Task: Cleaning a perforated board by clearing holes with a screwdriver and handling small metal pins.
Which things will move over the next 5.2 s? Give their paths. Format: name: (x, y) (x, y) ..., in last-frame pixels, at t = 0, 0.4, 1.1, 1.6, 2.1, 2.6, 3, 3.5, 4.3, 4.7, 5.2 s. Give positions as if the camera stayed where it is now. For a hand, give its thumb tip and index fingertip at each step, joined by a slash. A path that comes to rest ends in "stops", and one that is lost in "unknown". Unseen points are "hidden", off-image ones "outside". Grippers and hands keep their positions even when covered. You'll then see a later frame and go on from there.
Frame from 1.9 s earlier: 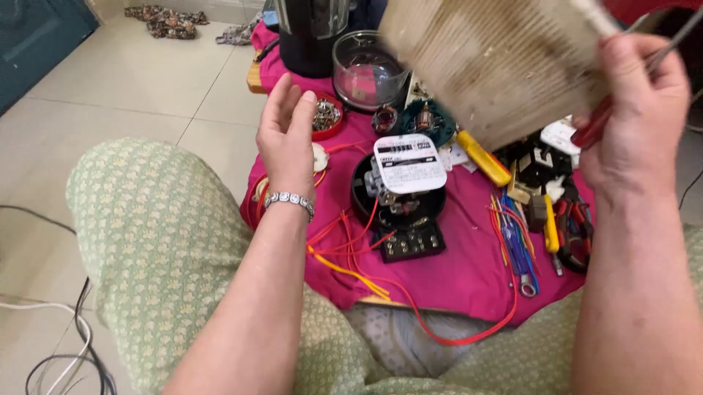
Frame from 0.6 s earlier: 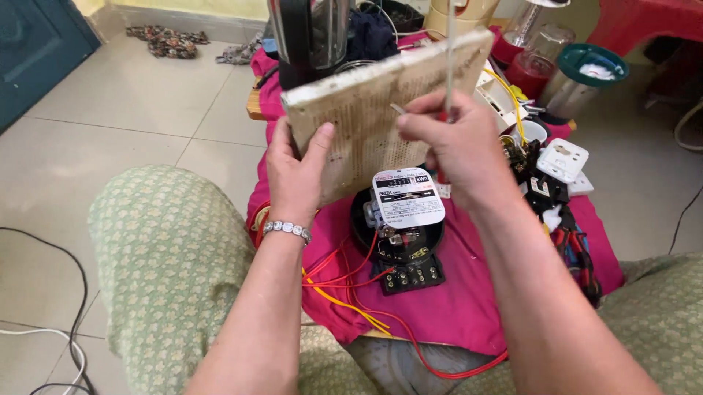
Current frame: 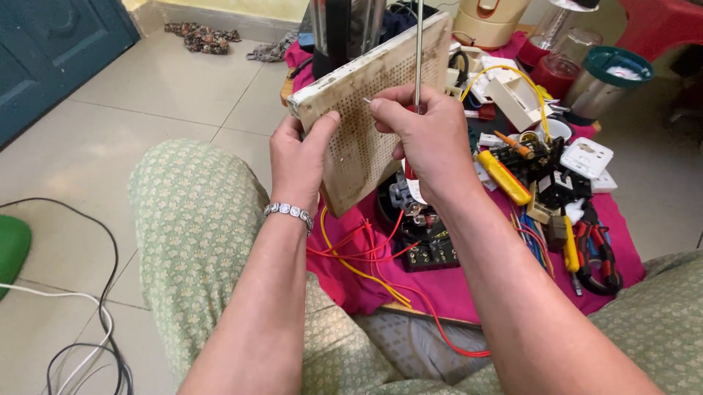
beige perforated plastic board: (368, 118) (351, 127) (329, 141) (335, 157) (338, 157) (342, 157) (343, 139) (350, 112) (359, 104) stops
long red-handled screwdriver: (417, 88) (398, 97) (373, 102) (375, 113) (378, 111) (381, 104) (377, 87) (371, 83) (375, 66) (386, 88) (375, 76)
small metal screw pin: (367, 101) (347, 108) (326, 114) (333, 132) (336, 130) (340, 130) (339, 117) (346, 105) (360, 95) stops
left hand: (336, 116)/(329, 115) (336, 106)/(303, 92) (308, 137)/(292, 111) (323, 149)/(310, 123) (330, 155)/(314, 126) (330, 153)/(315, 125) (335, 141)/(317, 117) (330, 132)/(329, 111) (338, 120)/(337, 99) (336, 117)/(338, 94) (343, 124)/(343, 94)
right hand: (375, 108)/(379, 103) (358, 117)/(361, 112) (338, 120)/(337, 113) (343, 137)/(343, 131) (347, 135)/(347, 131) (351, 132)/(349, 128) (350, 118)/(348, 118) (353, 114)/(354, 125) (367, 105)/(365, 107) (366, 95)/(359, 106) (367, 105)/(361, 115)

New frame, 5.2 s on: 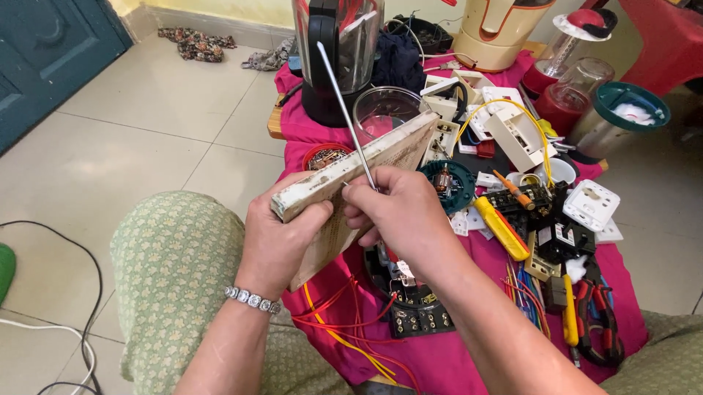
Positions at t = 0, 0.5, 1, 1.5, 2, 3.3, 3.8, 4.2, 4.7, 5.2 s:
beige perforated plastic board: (349, 187) (339, 199) (339, 198) (337, 202) (339, 201) (337, 203) (334, 206) stops
long red-handled screwdriver: (361, 159) (327, 167) (312, 178) (313, 171) (322, 177) (330, 182) (359, 201) (390, 258) stops
small metal screw pin: (345, 184) hidden hidden hidden hidden hidden hidden (304, 191) stops
left hand: (327, 210)/(326, 176) (301, 206)/(305, 167) (293, 203)/(304, 183) (292, 203)/(290, 175) (289, 203)/(291, 175) (290, 204)/(306, 187) (295, 199)/(305, 189) stops
right hand: (352, 194)/(347, 199) (316, 192)/(322, 209) (304, 184)/(301, 209) (300, 199)/(312, 211) (296, 199)/(300, 213) (306, 197)/(303, 213) (359, 247)/(349, 214) (423, 314)/(405, 270) (429, 318)/(405, 276) (428, 309)/(407, 267)

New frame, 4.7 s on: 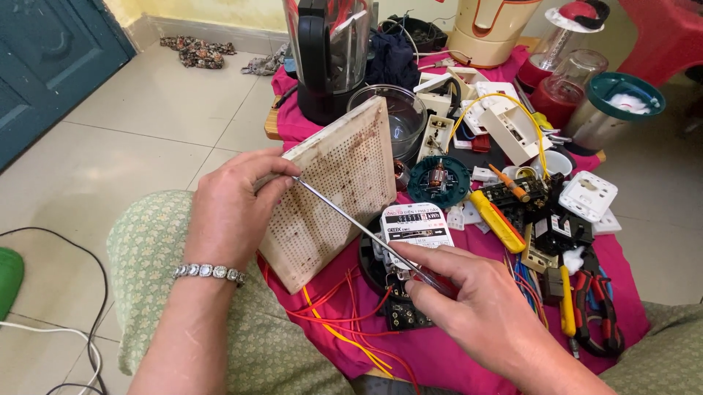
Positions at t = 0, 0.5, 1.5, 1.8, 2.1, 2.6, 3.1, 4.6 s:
long red-handled screwdriver: (379, 239) (382, 236) (384, 237) (383, 237) (385, 236) (384, 239) (384, 239) (399, 248)
left hand: (289, 186)/(297, 174) (288, 183)/(295, 171) (286, 188)/(287, 150) (296, 191)/(298, 174) (296, 186)/(299, 174) (294, 190)/(299, 175) (295, 189)/(301, 173) (287, 189)/(280, 152)
right hand: (419, 291)/(396, 254) (417, 282)/(398, 245) (422, 278)/(397, 247) (421, 275)/(399, 249) (419, 276)/(408, 257) (418, 271)/(401, 260) (420, 266)/(402, 271) (426, 265)/(406, 259)

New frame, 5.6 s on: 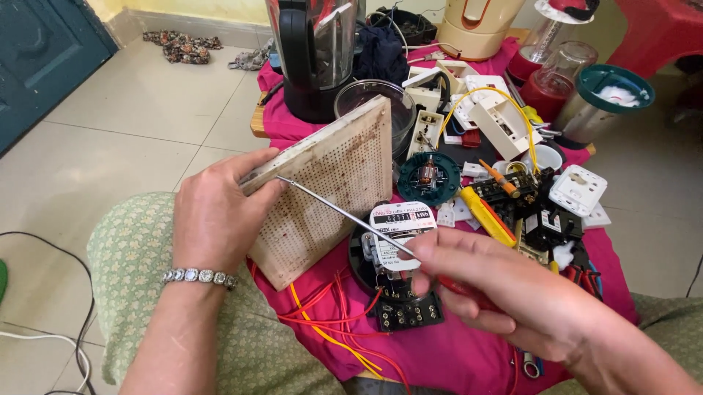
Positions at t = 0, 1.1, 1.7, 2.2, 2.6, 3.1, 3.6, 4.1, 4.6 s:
long red-handled screwdriver: (391, 241) (391, 234) (394, 237) (394, 237) (398, 199) (314, 169) (376, 207) (394, 245) (399, 248)
small metal screw pin: (285, 180) (283, 178) (287, 178) (285, 182) (282, 184) (290, 192) (294, 190) stops
left hand: (276, 190)/(273, 153) (276, 188)/(272, 152) (278, 188)/(276, 153) (276, 192)/(273, 155) (275, 195)/(271, 159) (264, 211)/(269, 164) (281, 192)/(294, 176) (282, 193)/(294, 181) (283, 195)/(295, 182)
right hand: (425, 250)/(420, 265) (424, 262)/(418, 251) (430, 243)/(417, 253) (425, 265)/(409, 246) (411, 239)/(401, 238) (300, 190)/(300, 211) (403, 250)/(379, 220) (427, 272)/(401, 249) (436, 256)/(396, 251)

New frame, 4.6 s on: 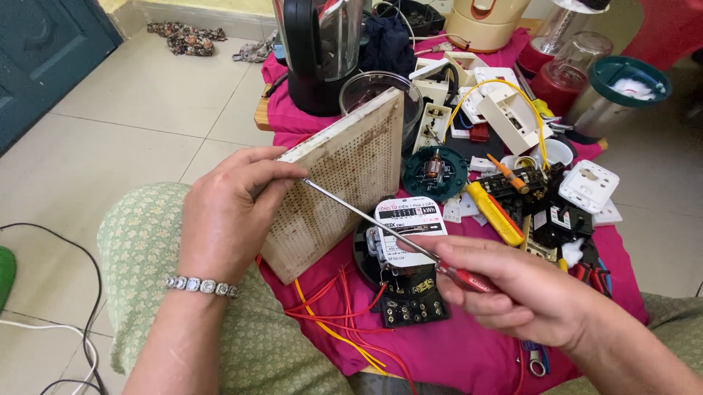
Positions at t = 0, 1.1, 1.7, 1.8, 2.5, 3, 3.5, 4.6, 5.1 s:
beige perforated plastic board: (332, 184) (342, 181) (341, 181) (342, 181) (332, 185) (354, 147) (485, 87) (487, 133) (478, 123)
long red-handled screwdriver: (406, 241) (413, 215) (418, 215) (420, 215) (331, 125) (334, 85) (478, 62) (550, 137) (545, 126)
small metal screw pin: (302, 179) (307, 178) (315, 184) (317, 185) hidden hidden hidden hidden hidden
left hand: (289, 187)/(301, 174) (302, 183)/(303, 181) (309, 194)/(318, 181) (314, 189)/(318, 184) (311, 189)/(308, 184) (320, 170)/(321, 166) (429, 121)/(431, 121) (458, 158)/(443, 161) (441, 146)/(430, 156)
right hand: (445, 250)/(403, 244) (462, 255)/(442, 216) (458, 245)/(446, 218) (459, 243)/(453, 224) (326, 143)/(326, 135) (328, 120)/(344, 131) (450, 85)/(461, 89) (492, 148)/(500, 153) (483, 130)/(493, 142)

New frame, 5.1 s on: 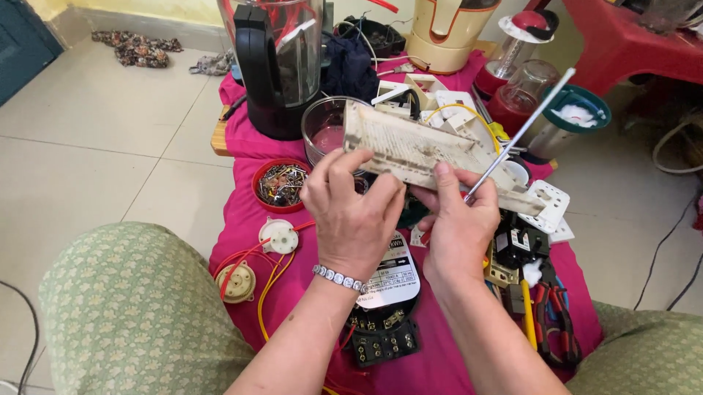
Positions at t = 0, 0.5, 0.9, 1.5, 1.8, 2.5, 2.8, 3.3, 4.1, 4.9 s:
beige perforated plastic board: (437, 157) (461, 146) (452, 167) (456, 173) (456, 171) (469, 174) (463, 175) stops
long red-handled screwdriver: (500, 161) (513, 163) (491, 197) (486, 210) (476, 211) (492, 217) (448, 264) (435, 282) (406, 241) (368, 216)
red bowl of screws: (282, 185) (282, 185) (282, 185) (299, 190) (300, 189) (337, 237) (330, 284) (275, 306) (215, 301) (133, 343)
black electric meter with white faceplate: (381, 294) (381, 294) (381, 294) (381, 294) (381, 294) (381, 294) (381, 294) (381, 294) (375, 286) (332, 239)
left hand: (401, 180)/(391, 192) (302, 188)/(295, 184) (278, 198)/(274, 192) (262, 203)/(254, 208) (257, 205)/(252, 205) (260, 203)/(266, 209) (250, 219)/(251, 216) (232, 219)/(238, 217) (212, 213)/(220, 208) (182, 225)/(193, 218)
right hand: (442, 164)/(452, 175) (468, 163)/(478, 168) (457, 204)/(465, 203) (452, 219)/(463, 213) (451, 224)/(460, 207) (469, 240)/(488, 218) (424, 251)/(418, 259) (416, 246)/(405, 252) (408, 286)/(408, 294) (367, 250)/(365, 260)

